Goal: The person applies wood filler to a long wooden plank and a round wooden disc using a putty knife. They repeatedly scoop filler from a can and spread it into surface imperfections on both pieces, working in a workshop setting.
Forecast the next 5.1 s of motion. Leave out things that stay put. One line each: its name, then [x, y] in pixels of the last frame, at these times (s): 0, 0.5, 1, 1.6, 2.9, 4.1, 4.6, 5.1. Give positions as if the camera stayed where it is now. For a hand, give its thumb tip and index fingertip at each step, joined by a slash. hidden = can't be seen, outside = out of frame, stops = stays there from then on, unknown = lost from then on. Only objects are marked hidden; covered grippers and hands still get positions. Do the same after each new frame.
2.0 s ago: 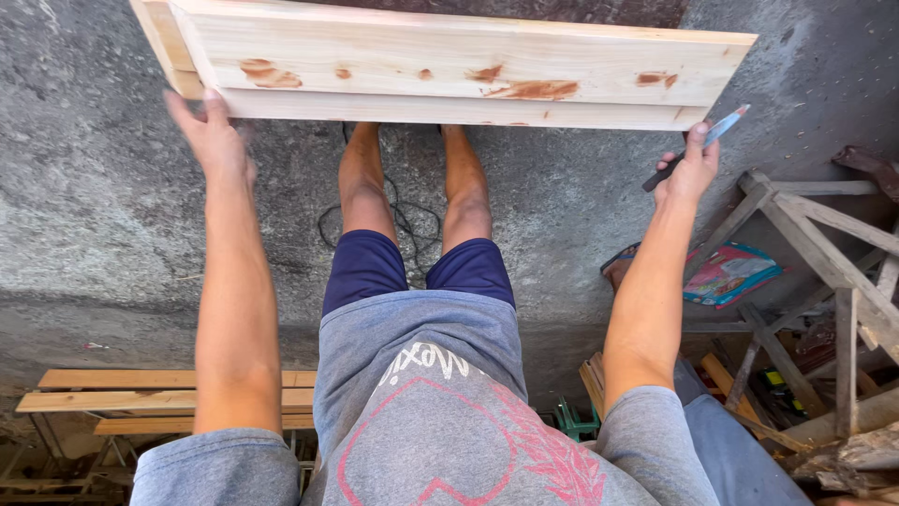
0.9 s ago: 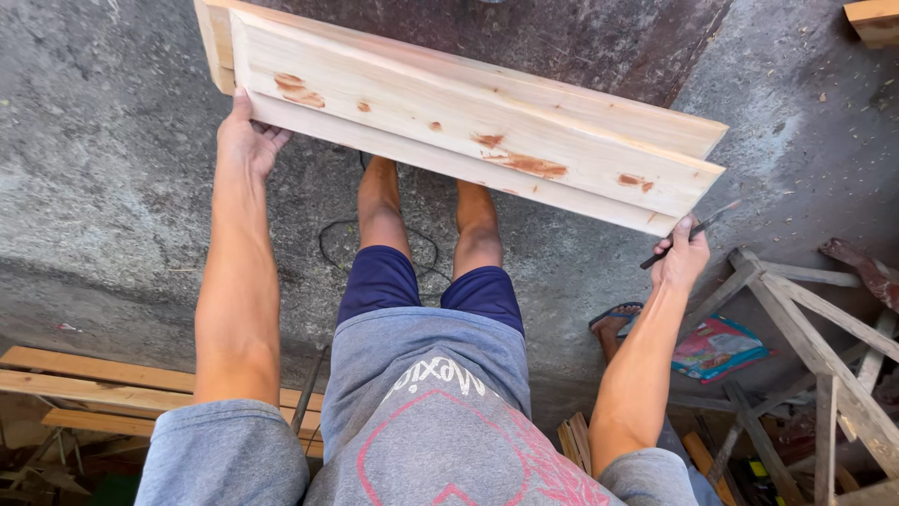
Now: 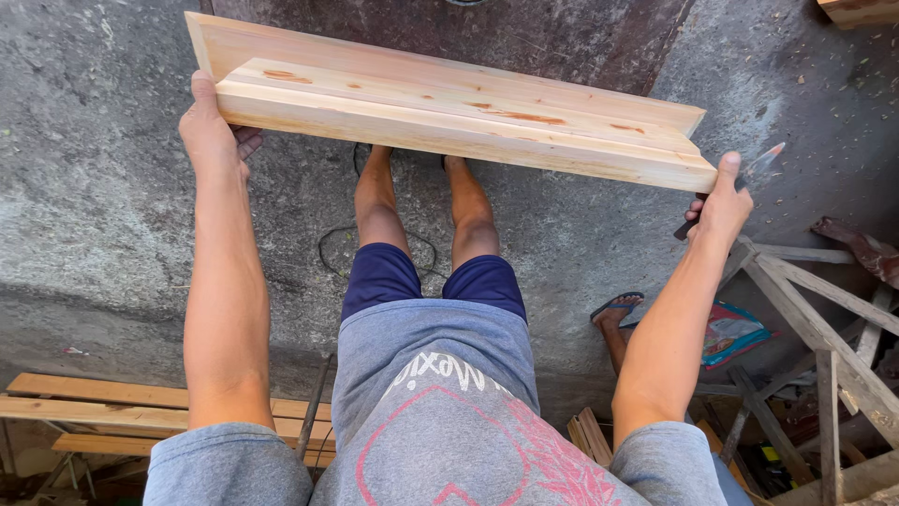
long mitered wooden plank: [466, 126] [552, 146] stops
black-handled putty knife: [730, 188] [652, 223] [456, 229] [509, 270] [816, 211] [805, 61] [787, 207] [797, 191]
small yellow can of wood filler: hidden [439, 20] [439, 20] [504, 46] [688, 0] outside stops
round metal can lid: hidden outside outside [395, 16] outside [652, 69] [681, 28] outside
left hand: [191, 75]/[233, 90] [403, 185]/[354, 132] [217, 132]/[162, 105] [400, 67]/outside [642, 14]/outside [658, 107]/[662, 15] unknown
right hand: [734, 153]/[710, 177] [629, 216]/[658, 215] [442, 238]/[456, 194] [491, 272]/[514, 246] [802, 228]/[831, 214] [809, 92]/[827, 59] [789, 212]/[792, 204] [768, 199]/[774, 194]

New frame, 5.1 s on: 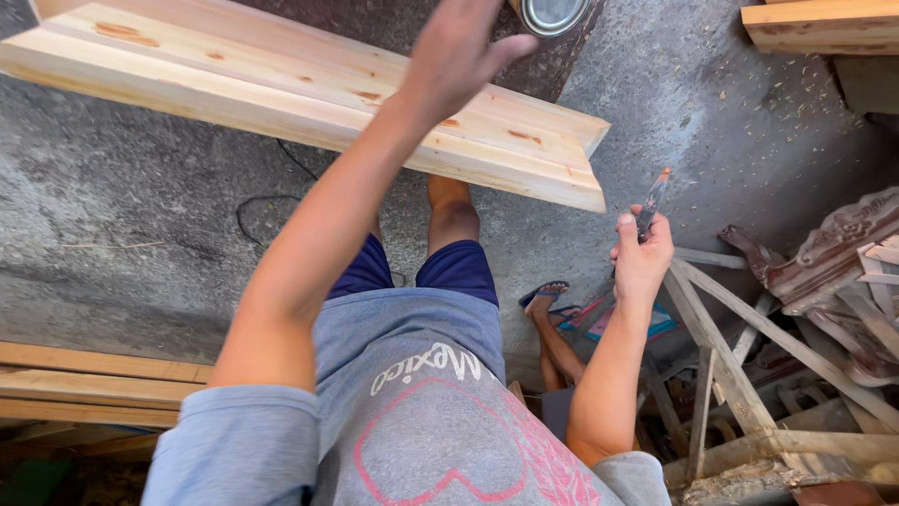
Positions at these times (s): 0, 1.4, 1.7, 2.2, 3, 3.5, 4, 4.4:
long mitered wooden plank: [323, 104] [337, 125] [329, 123] [264, 130] [232, 113] [401, 106] [388, 108] [392, 98]
black-handled putty knife: [649, 211] [627, 191] [629, 199] [550, 185] [512, 182] [740, 188] [683, 162] [676, 160]
right hand: [623, 216]/[632, 212] [619, 176]/[614, 191] [621, 183]/[618, 195] [519, 193]/[540, 177] [487, 194]/[515, 174] [713, 186]/[714, 188] [666, 153]/[659, 177] [663, 148]/[660, 169]

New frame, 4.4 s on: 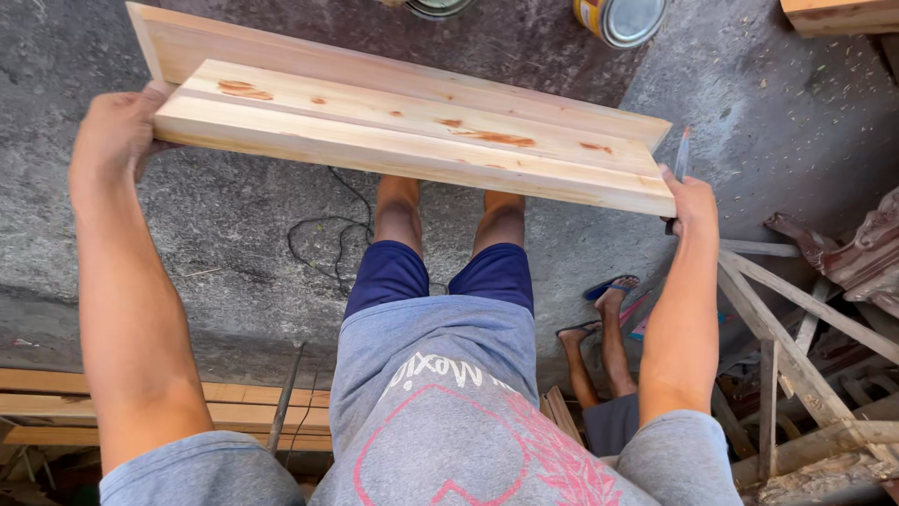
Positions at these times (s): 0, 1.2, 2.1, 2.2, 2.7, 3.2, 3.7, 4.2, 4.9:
long mitered wooden plank: [421, 138] [425, 133] [518, 130] [518, 130] [538, 138] [507, 138] [503, 130] [505, 132] [512, 128]
black-handled putty knife: [678, 176] [716, 196] [772, 219] [772, 239] [732, 236] [675, 205] [669, 197] stops
left hand: [159, 77]/[176, 101] [101, 53]/[124, 58] [427, 137]/[405, 87] [508, 171]/[528, 132] [585, 192]/[617, 150] [522, 177]/[546, 148] [519, 164]/[542, 137] [522, 156]/[540, 136] [525, 160]/[551, 133]
right hand: [667, 166]/[664, 185] [679, 185]/[698, 166] [767, 214]/[769, 199] [773, 240]/[771, 223] [731, 251]/[745, 240] [674, 226]/[685, 207] [666, 222]/[677, 200] stops

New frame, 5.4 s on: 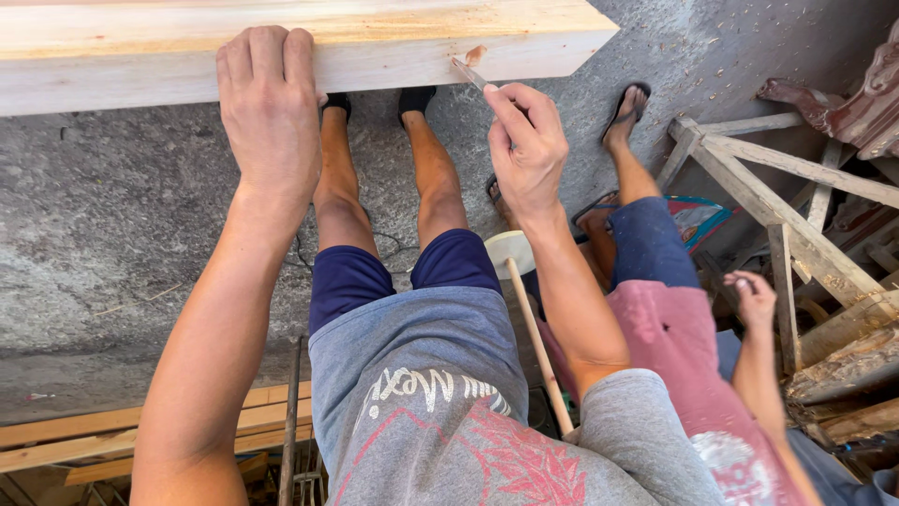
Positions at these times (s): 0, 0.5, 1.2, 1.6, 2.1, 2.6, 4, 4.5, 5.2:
long mitered wooden plank: [260, 53] [248, 43] [380, 11] [401, 54] [729, 329] stops
black-handled putty knife: [485, 86] [477, 80] [484, 88] [575, 259] [719, 404] [713, 382] [725, 367] [723, 360] [724, 341]
round wooden disc stand with dowel: [541, 351] [541, 351] [541, 351] [541, 351] [759, 400] [812, 436] outside [898, 492] outside
left hand: [300, 91]/[295, 46] [300, 80]/[294, 36] [290, 65]/[291, 21] [352, 80]/[350, 37] [661, 341]/[658, 307] [704, 360]/[692, 335] [768, 348]/[756, 326] [729, 345]/[728, 327] [721, 332]/[716, 319]
right hand: [501, 119]/[490, 88] [489, 116]/[480, 78] [490, 121]/[499, 93] [569, 267]/[589, 257] [704, 414]/[727, 412] [694, 388]/[722, 388] [704, 376]/[731, 374] [705, 362]/[725, 364] [702, 345]/[724, 345]

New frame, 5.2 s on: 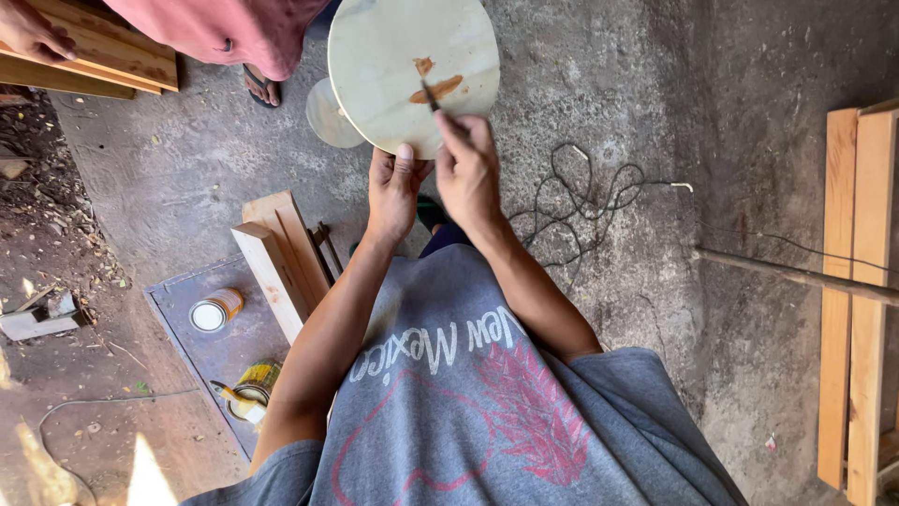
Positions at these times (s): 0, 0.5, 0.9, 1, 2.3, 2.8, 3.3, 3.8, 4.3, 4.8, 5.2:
black-handled putty knife: [437, 110] [379, 231] [332, 330] [307, 344] [56, 428] [73, 374] [153, 358] [98, 341] [73, 375] [74, 380] [74, 384]
round metal can lid: [207, 316] [207, 316] [207, 316] [207, 316] [207, 316] [207, 316] [207, 316] [207, 316] outside outside [12, 422]
round wooden disc stand with dowel: [413, 70] [411, 78] [313, 151] stops
left hand: [400, 147]/[406, 126] [384, 156]/[397, 134] [289, 307]/[292, 294] [265, 351]/[268, 340] [133, 435]/[133, 428] [95, 394]/[66, 398] [145, 378]/[79, 376] [128, 362]/[66, 358] [118, 369]/[56, 366] [83, 401]/[29, 419] [118, 378]/[51, 379]
right hand: [445, 146]/[440, 113] [443, 197]/[434, 174] [357, 327]/[345, 318] [323, 346]/[310, 337] [85, 423]/[52, 422] [103, 381]/[68, 364] [180, 387]/[177, 298] [138, 381]/[119, 303] [93, 370]/[69, 364] [89, 345]/[97, 341] [88, 387]/[77, 377]

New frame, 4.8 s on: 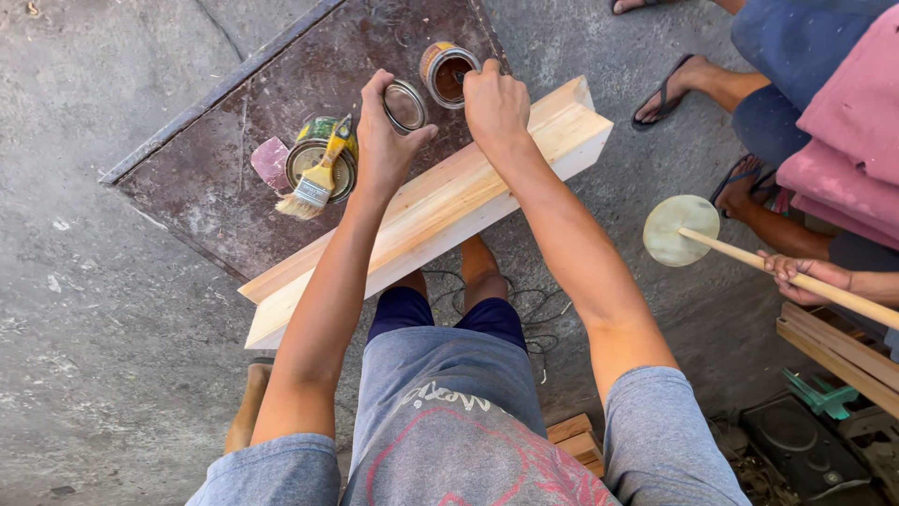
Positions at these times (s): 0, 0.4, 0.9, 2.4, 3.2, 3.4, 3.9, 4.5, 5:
black-handled putty knife: [537, 163] [522, 158] outside outside outside outside [830, 450] [652, 382] [668, 353]
round metal can lid: [403, 105] [448, 103] hidden [815, 297] stops
round wooden disc stand with dowel: [829, 292] [829, 292] [829, 292] outside outside outside outside stops
left hand: [435, 130]/[388, 76] [456, 140]/[449, 78] [542, 162]/[542, 96] outside outside outside [785, 288]/[772, 260] [587, 235]/[572, 239] [541, 252]/[548, 259]
right hand: [478, 84]/[481, 88] [532, 181]/[536, 161] outside outside outside outside [838, 463]/[836, 447] [647, 380]/[645, 375] [663, 359]/[662, 354]

